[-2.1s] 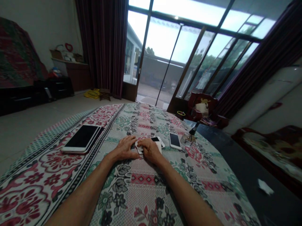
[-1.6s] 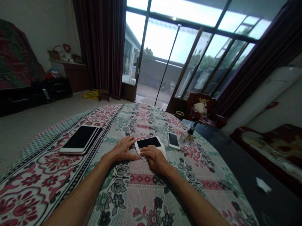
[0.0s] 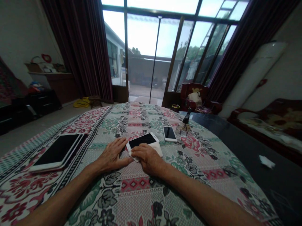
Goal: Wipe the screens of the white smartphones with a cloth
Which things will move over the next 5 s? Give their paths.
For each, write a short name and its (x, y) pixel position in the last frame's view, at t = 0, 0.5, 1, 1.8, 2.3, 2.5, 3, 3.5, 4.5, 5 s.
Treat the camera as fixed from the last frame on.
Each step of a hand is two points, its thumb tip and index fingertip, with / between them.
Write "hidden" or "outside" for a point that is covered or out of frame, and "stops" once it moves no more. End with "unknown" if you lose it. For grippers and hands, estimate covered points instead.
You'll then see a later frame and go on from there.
white cloth: (155, 148) (165, 147) (160, 150) (162, 151) (171, 147) (170, 151) (163, 146) (162, 149) (152, 146) (164, 140)
white smartphone: (143, 141) (141, 143) (143, 142) (139, 143) (139, 145) (138, 145) (138, 145) (138, 145) (140, 141) (139, 145)
right hand: (138, 158)/(130, 159) (150, 148)/(142, 150) (142, 155)/(134, 155) (144, 153)/(137, 149) (157, 143)/(150, 141) (154, 147)/(147, 144) (146, 146)/(139, 143) (144, 150)/(138, 145) (133, 154)/(128, 149) (148, 139)/(146, 140)

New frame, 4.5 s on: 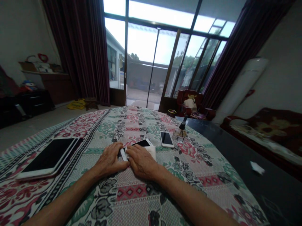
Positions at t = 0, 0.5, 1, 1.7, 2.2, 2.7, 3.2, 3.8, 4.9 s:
white cloth: (149, 151) (161, 145) (147, 150) (157, 148) (156, 147) (155, 149) (160, 148) (150, 151) (157, 149)
right hand: (130, 159)/(126, 155) (146, 144)/(144, 145) (129, 158)/(124, 157) (139, 150)/(136, 149) (140, 149)/(135, 147) (139, 153)/(134, 150) (145, 149)/(140, 144) (134, 159)/(127, 155) (141, 152)/(137, 149)

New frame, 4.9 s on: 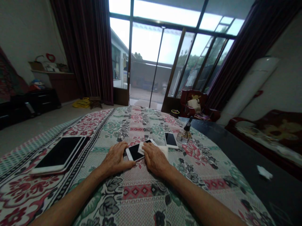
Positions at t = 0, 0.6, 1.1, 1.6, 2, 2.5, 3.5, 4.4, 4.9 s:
white cloth: (161, 150) (158, 147) (157, 147) (155, 152) (151, 145) (153, 153) (152, 153) (152, 149) (150, 144)
white smartphone: (140, 151) (139, 151) (138, 150) (142, 147) (137, 152) (143, 147) (143, 147) (144, 146) (144, 149)
left hand: (133, 162)/(130, 149) (132, 161)/(130, 147) (132, 160)/(131, 146) (131, 161)/(130, 146) (130, 161)/(132, 146) (129, 162)/(131, 148) (128, 158)/(132, 149) (128, 155)/(131, 148) (128, 152)/(131, 149)
right hand: (146, 153)/(141, 150) (143, 152)/(138, 148) (142, 152)/(136, 149) (141, 162)/(133, 158) (134, 150)/(128, 150) (141, 166)/(131, 161) (140, 164)/(131, 159) (138, 159)/(132, 164) (134, 149)/(129, 148)

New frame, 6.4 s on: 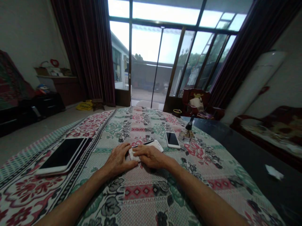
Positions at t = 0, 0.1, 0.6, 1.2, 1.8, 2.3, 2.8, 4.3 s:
white cloth: (152, 146) (153, 145) (155, 144) (156, 143) (157, 147) (158, 144) (161, 147) (163, 148)
white smartphone: (146, 146) (143, 153) (141, 151) stops
right hand: (141, 157)/(132, 161) (141, 153)/(134, 156) (146, 155)/(137, 160) (143, 147)/(137, 148) (150, 157)/(139, 157) (148, 152)/(139, 151) (149, 155)/(140, 153) (149, 156)/(142, 150)

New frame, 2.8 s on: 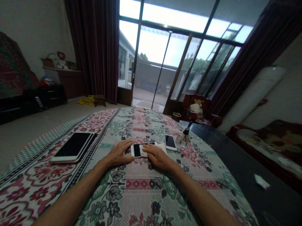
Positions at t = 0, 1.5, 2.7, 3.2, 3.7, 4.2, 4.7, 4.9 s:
white cloth: (159, 148) (161, 148) (163, 155) (162, 146) (163, 151) (161, 147) (161, 150) (159, 146)
right hand: (149, 154)/(141, 151) (149, 154)/(142, 148) (155, 164)/(147, 155) (150, 148)/(144, 144) (153, 158)/(147, 150) (150, 151)/(144, 145) (149, 156)/(143, 150) (147, 149)/(142, 144)

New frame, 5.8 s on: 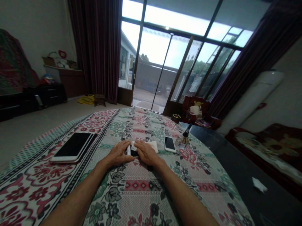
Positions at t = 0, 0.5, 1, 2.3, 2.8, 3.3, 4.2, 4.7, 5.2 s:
left hand: (133, 158)/(133, 144) (129, 159)/(131, 146) (129, 160)/(131, 146) (126, 159)/(131, 146) (126, 159)/(131, 146) (126, 158)/(130, 146) (131, 160)/(132, 146) (130, 160)/(132, 147) (128, 160)/(132, 148)
right hand: (138, 151)/(133, 147) (137, 157)/(131, 152) (133, 152)/(128, 149) (135, 156)/(128, 154) (133, 157)/(127, 152) (133, 153)/(128, 150) (139, 154)/(132, 150) (140, 158)/(134, 151) (142, 156)/(136, 151)

